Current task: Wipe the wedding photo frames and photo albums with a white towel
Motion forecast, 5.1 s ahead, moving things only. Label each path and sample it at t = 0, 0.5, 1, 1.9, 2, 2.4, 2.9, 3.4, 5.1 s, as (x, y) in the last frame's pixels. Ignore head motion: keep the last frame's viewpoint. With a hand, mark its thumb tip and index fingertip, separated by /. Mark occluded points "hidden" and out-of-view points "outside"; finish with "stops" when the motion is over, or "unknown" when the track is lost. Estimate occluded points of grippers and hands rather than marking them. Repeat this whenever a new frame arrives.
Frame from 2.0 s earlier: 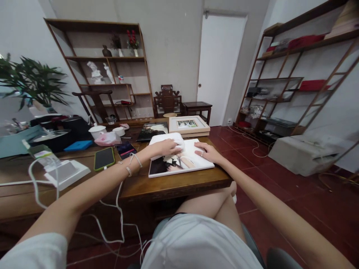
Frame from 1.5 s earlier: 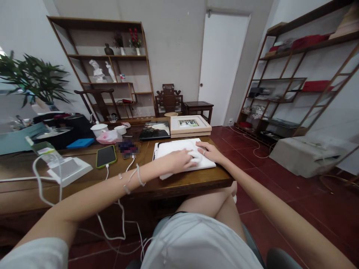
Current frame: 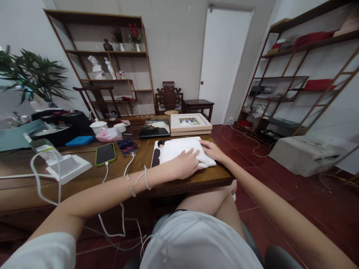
white towel: (185, 153) (182, 142) (183, 159) (164, 156) (166, 162) (160, 141) (167, 163) (161, 140) (173, 140)
left hand: (201, 169)/(197, 167) (202, 150)/(196, 149) (198, 175)/(197, 174) (175, 171)/(181, 171) (173, 177)/(181, 177) (160, 149)/(172, 150) (166, 182)/(179, 182) (173, 149)/(176, 149) (186, 152)/(189, 152)
right hand: (202, 148)/(194, 143) (203, 143)/(199, 137) (202, 143)/(200, 137) (199, 149)/(195, 144) stops

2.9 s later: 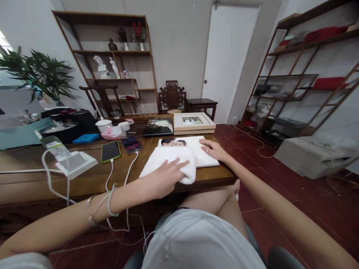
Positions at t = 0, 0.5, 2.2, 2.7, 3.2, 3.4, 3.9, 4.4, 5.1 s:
white towel: (170, 161) (164, 138) (176, 139) (181, 159) (181, 140) (182, 140) (184, 153) (193, 142) (165, 129)
left hand: (169, 179)/(182, 180) (177, 148)/(179, 147) (190, 150)/(192, 150) (192, 177)/(194, 176) (195, 151)/(197, 148) (196, 152)/(198, 150) (196, 169)/(199, 167) (209, 152)/(209, 152) (165, 140)/(175, 140)
right hand: (202, 147)/(198, 143) (202, 148)/(198, 143) (202, 148)/(198, 143) (202, 147)/(198, 143) (202, 148)/(198, 142) (203, 148)/(197, 142) (204, 147)/(199, 141) (217, 132)/(205, 132) (202, 148)/(200, 140)

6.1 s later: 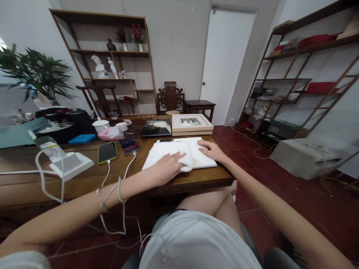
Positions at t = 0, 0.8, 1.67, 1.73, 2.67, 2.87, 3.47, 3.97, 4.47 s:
white towel: (168, 155) (164, 155) (166, 141) (166, 145) (172, 152) (174, 153) (175, 141) (181, 159) (178, 141)
left hand: (180, 169)/(183, 169) (175, 169)/(178, 170) (181, 152)/(180, 151) (181, 156)/(180, 156) unknown

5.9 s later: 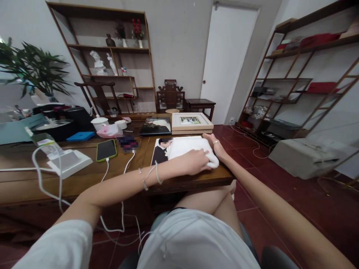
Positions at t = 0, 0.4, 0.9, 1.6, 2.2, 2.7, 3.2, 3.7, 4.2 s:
white towel: (192, 152) (193, 160) (164, 140) (165, 140) (168, 159) (165, 138) (170, 158) (174, 138) (183, 160)
left hand: (210, 167)/(204, 167) (182, 171)/(189, 180) (165, 147)/(175, 146) (178, 153)/(178, 149) (182, 177)/(181, 176) (178, 148)/(179, 148) (181, 173)/(183, 174) (187, 149)/(187, 149) (199, 178)/(195, 175)
right hand: (211, 133)/(201, 134) (200, 147)/(197, 142) stops

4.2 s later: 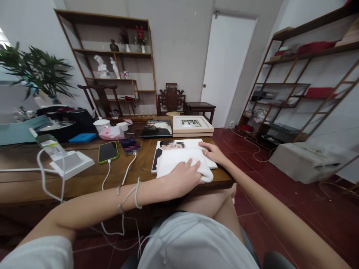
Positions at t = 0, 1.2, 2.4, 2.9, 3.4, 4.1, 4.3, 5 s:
white towel: (184, 163) (185, 147) (166, 142) (162, 161) (147, 148) (138, 151) stops
white wedding photo plaque with gold stand: (185, 155) (185, 155) (185, 155) (185, 155) (185, 155) (184, 155) (186, 155) (198, 131)
left hand: (200, 180)/(196, 178) (204, 159)/(198, 158) (164, 151)/(177, 146) (156, 178)/(172, 176) (155, 159)/(150, 159) (144, 157)/(139, 158) (144, 159)/(139, 162) (143, 161)/(140, 164)
right hand: (202, 151)/(198, 145) (205, 143)/(200, 141) (200, 150)/(198, 145) (201, 150)/(198, 145) (179, 169)/(176, 153) (173, 165)/(163, 159) (177, 165)/(167, 159) (216, 119)/(213, 118)

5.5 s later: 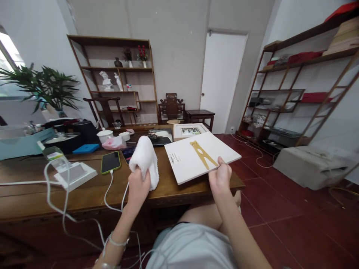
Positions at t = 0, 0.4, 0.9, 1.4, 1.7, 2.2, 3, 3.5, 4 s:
white towel: (145, 160) (167, 164) (166, 164) (163, 164) (164, 164) (161, 164) (161, 164) (147, 135) (161, 152)
white wedding photo plaque with gold stand: (201, 155) (198, 159) (192, 159) (191, 158) (191, 160) (187, 161) stops
left hand: (148, 170)/(147, 173) (183, 178)/(179, 171) (185, 178)/(183, 171) (181, 178)/(178, 172) (180, 178)/(178, 174) (180, 178)/(177, 174) (178, 175)/(175, 177) (149, 150)/(158, 141) (177, 159)/(178, 157)
right hand: (218, 156)/(219, 154) (211, 161)/(214, 158) (204, 163)/(205, 155) (209, 159)/(209, 155) (213, 161)/(217, 158) (209, 165)/(211, 167) (203, 161)/(205, 153) (197, 160)/(196, 153) (197, 158)/(195, 152)

